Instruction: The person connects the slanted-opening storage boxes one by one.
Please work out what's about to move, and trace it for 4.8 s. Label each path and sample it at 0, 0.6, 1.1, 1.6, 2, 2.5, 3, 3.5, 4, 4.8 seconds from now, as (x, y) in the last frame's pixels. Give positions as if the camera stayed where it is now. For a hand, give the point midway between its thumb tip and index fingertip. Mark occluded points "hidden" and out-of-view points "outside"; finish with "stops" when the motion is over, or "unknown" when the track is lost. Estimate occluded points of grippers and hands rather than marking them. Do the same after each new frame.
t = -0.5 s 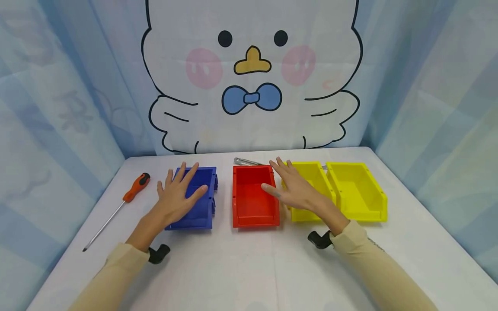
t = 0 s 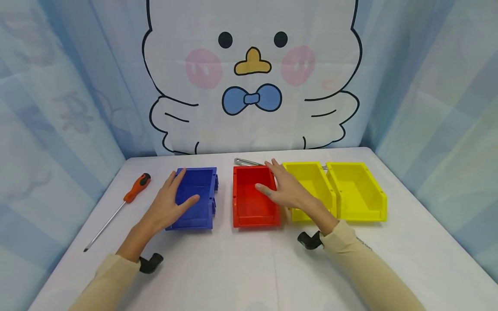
red storage box: (256, 196) (256, 196) (256, 196) (256, 196) (255, 195) (246, 188) (238, 182) stops
left hand: (194, 182) (188, 190) (187, 194) stops
right hand: (263, 174) (263, 176) (268, 179) (272, 180) (272, 178) (264, 170) (258, 164) stops

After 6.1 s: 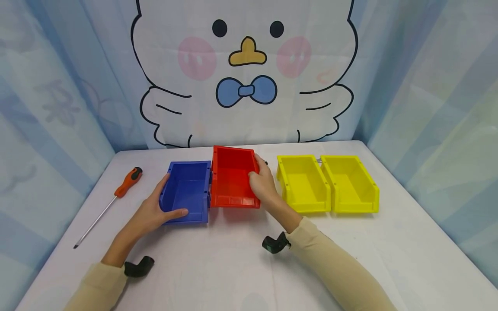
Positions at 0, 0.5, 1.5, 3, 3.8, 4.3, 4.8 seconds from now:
right hand: (255, 162) (253, 161) (250, 166) (206, 172) (208, 173) stops

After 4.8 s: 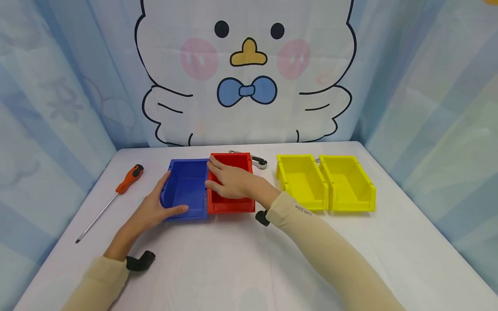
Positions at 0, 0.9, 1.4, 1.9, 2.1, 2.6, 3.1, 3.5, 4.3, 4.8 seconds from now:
yellow storage box: (302, 182) (302, 182) (302, 182) (302, 182) (302, 182) (302, 182) (302, 182) (302, 182) (303, 184) (290, 186)

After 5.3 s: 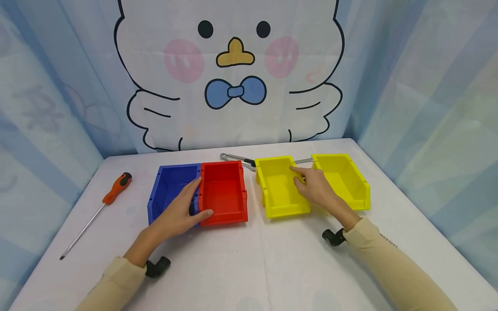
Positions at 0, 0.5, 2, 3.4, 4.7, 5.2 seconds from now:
yellow storage box: (282, 187) (281, 183) (270, 175) (268, 178) stops
right hand: (293, 173) (292, 168) (283, 160) (275, 162) (243, 164) (243, 164)

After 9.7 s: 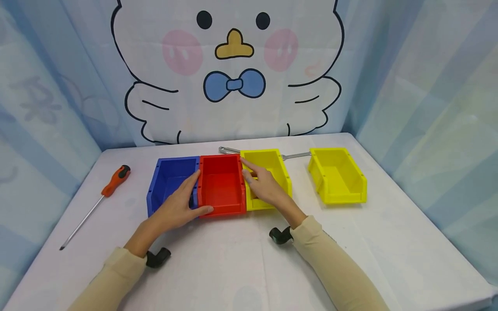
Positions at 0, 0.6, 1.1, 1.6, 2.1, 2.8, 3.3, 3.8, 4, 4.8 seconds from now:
yellow storage box: (338, 175) (338, 175) (338, 175) (338, 175) (338, 175) (337, 176) (337, 176) (327, 170) (321, 167) (311, 166)
left hand: (209, 189) (209, 188) (208, 188) (213, 183) (250, 186) (250, 189) (250, 190) unknown
right hand: (243, 164) (243, 165) (242, 168) (260, 160) (337, 154) (349, 161) (348, 160) (339, 153) (334, 151) (324, 148)

